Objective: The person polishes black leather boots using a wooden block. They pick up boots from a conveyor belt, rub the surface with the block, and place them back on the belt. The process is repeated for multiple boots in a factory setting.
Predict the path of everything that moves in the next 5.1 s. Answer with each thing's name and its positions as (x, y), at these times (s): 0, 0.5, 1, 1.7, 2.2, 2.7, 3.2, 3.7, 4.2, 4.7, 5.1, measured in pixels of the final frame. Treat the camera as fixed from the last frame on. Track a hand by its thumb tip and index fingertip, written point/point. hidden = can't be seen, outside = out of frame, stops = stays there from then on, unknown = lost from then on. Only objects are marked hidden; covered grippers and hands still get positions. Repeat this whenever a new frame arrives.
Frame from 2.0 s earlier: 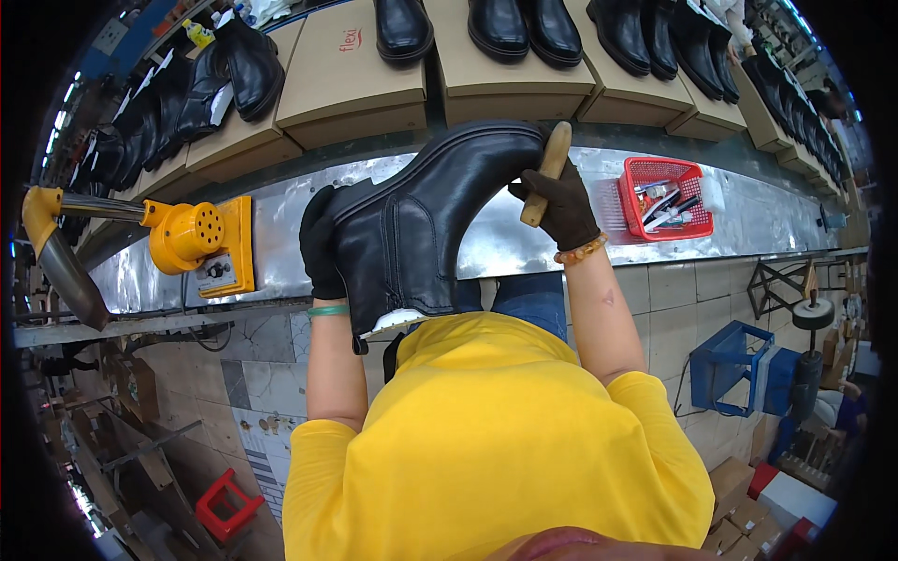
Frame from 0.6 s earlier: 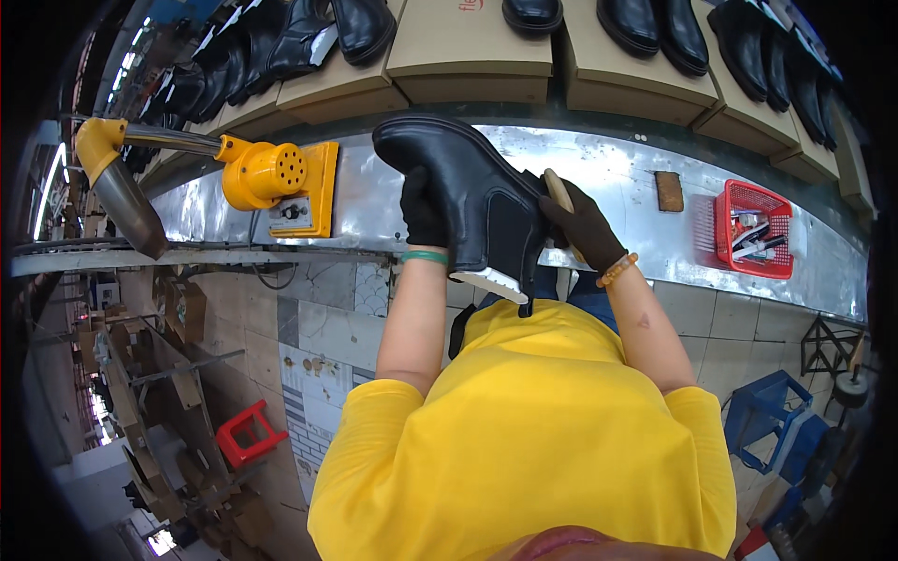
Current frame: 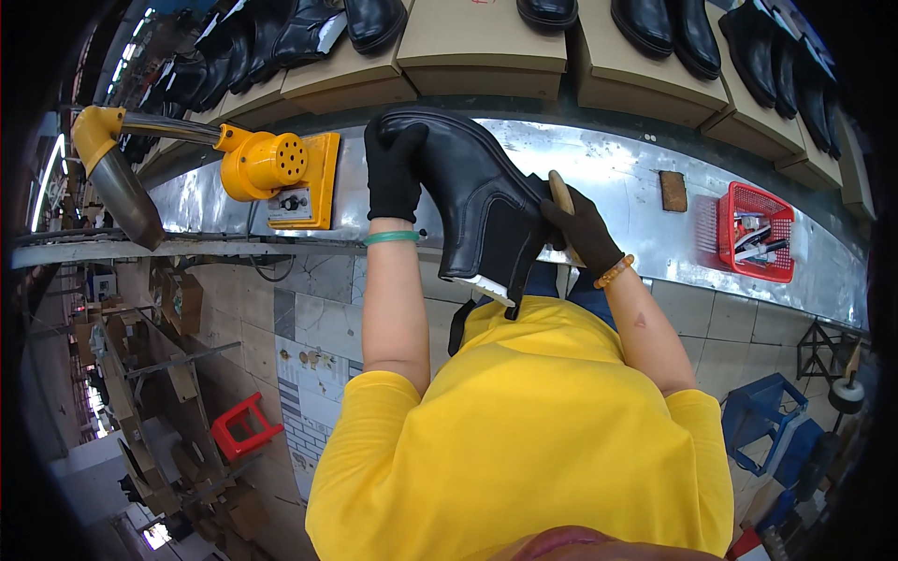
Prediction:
black leather ankle boot: (474, 196) (477, 193) (460, 207) (464, 207) (489, 207) (461, 45) outside outside stops
black leather ankle boot: (306, 35) (306, 35) (306, 35) (306, 35) (306, 35) (306, 35) (306, 35) (306, 35) outside (224, 51) (240, 220)
long wooden polishing block: (567, 213) (566, 209) (554, 217) (568, 220) (596, 202) (593, 210) (594, 211) (597, 213) (597, 218) (597, 213) (594, 209)
left hand: (420, 133)/(390, 111) (417, 125)/(391, 111) (386, 146)/(396, 136) (390, 146)/(406, 141) (406, 201)/(425, 191) (406, 123)/(426, 95) (509, 7)/(516, 26) (376, 29)/(355, 40) (370, 27)/(355, 22) (325, 100)/(309, 95) (250, 219)/(231, 210)
right hand: (543, 204)/(543, 188) (543, 198)/(542, 192) (529, 224)/(532, 193) (544, 225)/(543, 195) (579, 200)/(573, 178) (583, 197)/(577, 174) (583, 198)/(578, 176) (586, 201)/(580, 179) (586, 205)/(579, 185) (584, 201)/(578, 181) (582, 197)/(575, 175)

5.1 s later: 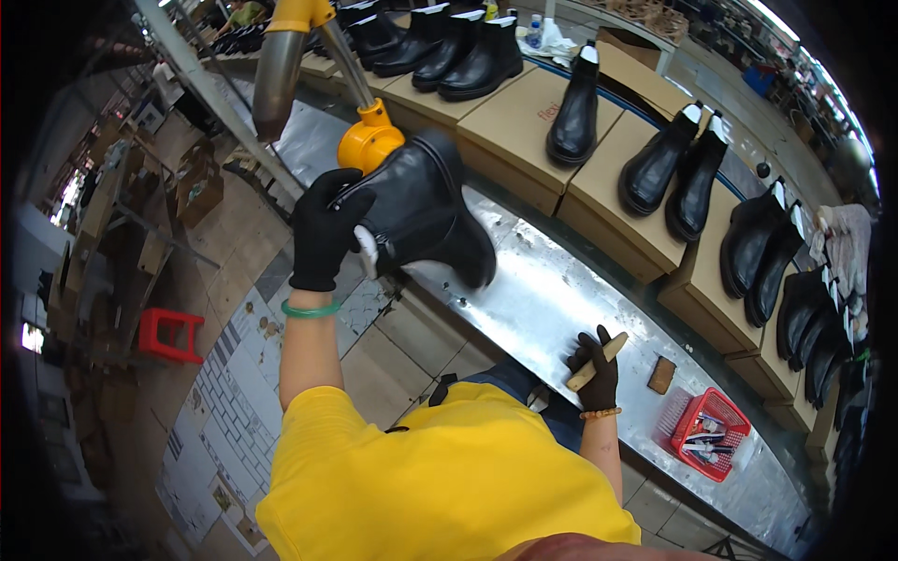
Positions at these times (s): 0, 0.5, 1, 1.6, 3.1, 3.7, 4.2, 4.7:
black leather ankle boot: (418, 208) (285, 247) (255, 209) (260, 216) (712, 435) (676, 430) (666, 355) (685, 350)
long wooden polishing block: (598, 360) (597, 360) (596, 360) (595, 359) (672, 322) (656, 294) (703, 347) (719, 308)
left hand: (371, 196)/(358, 175) (264, 228)/(258, 212) (232, 193)/(231, 180) (226, 173)/(217, 172) (616, 324)/(623, 295) (690, 336)/(688, 331) (633, 253)/(634, 264) (660, 249)/(667, 262)
right hand: (595, 346)/(598, 328) (595, 342)/(599, 326) (595, 343)/(597, 325) (593, 343)/(595, 324) (670, 307)/(670, 290) (644, 289)/(663, 265) (727, 354)/(713, 317) (761, 308)/(733, 295)

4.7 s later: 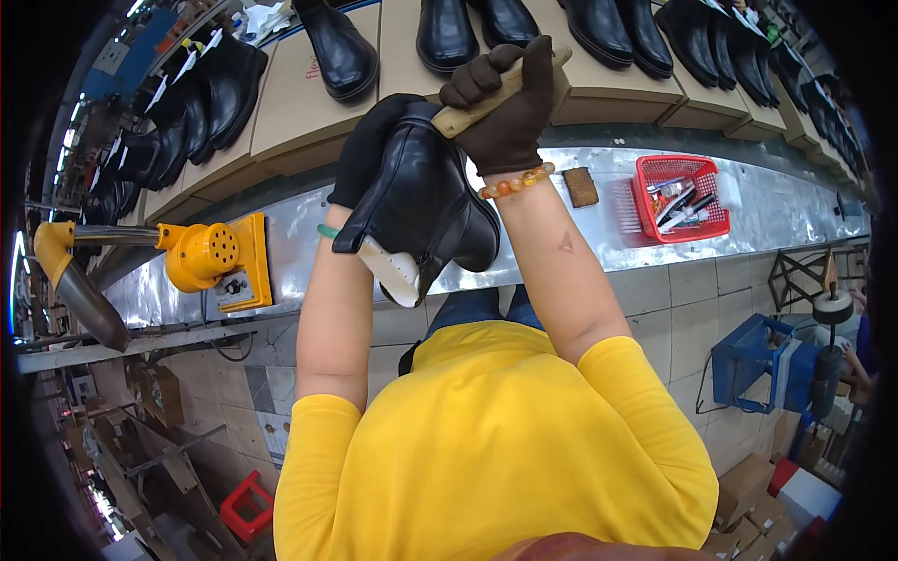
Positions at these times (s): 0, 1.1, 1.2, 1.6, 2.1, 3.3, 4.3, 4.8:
black leather ankle boot: (424, 201) (439, 192) (440, 191) (433, 192) (427, 194) (434, 173) (471, 213) (565, 239)
long wooden polishing block: (501, 91) (515, 81) (517, 81) (510, 85) (504, 82) (508, 79) (550, 88) (631, 189)
left hand: (399, 104)/(423, 105) (431, 109)/(445, 99) (433, 111)/(448, 101) (431, 115)/(444, 102) (427, 119)/(439, 105) (437, 110)/(447, 92) (470, 119)/(490, 119) (526, 178)/(534, 150)
right hand: (554, 43)/(501, 64) (546, 34)/(520, 54) (545, 32)/(518, 52) (540, 30)/(508, 52) (513, 33)/(486, 70) (529, 38)/(507, 54) (544, 34)/(529, 62) (615, 183)/(595, 158)

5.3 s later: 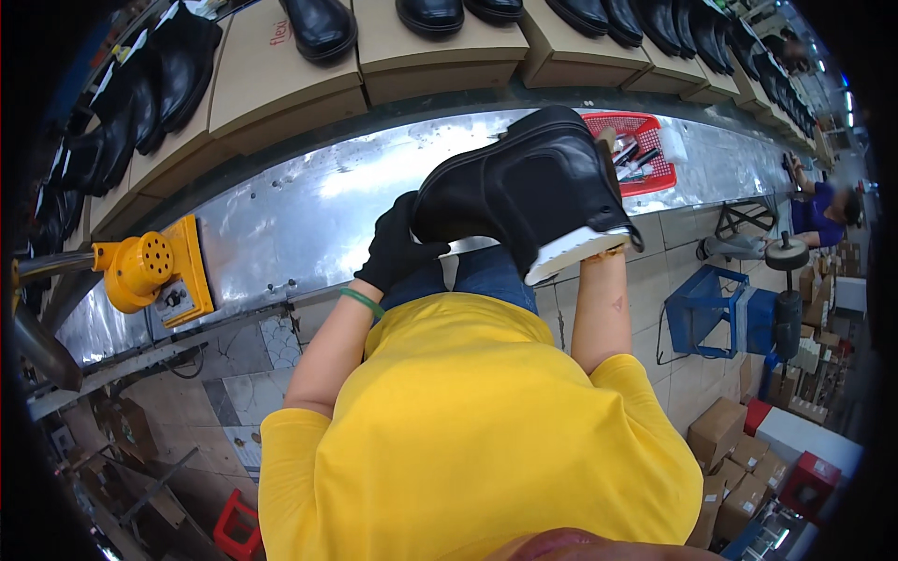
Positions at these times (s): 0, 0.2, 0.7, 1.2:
black leather ankle boot: (530, 191) (523, 195) (475, 184) (423, 168)
long wooden polishing block: (606, 149) (613, 175) (566, 199) (490, 211)
left hand: (448, 246)/(424, 196) (425, 232)/(403, 173) (397, 198)/(356, 132) (425, 130)/(366, 62)
right hand: (600, 140)/(565, 134) (611, 153)/(573, 146) (555, 172)/(523, 162) (473, 193)/(466, 186)

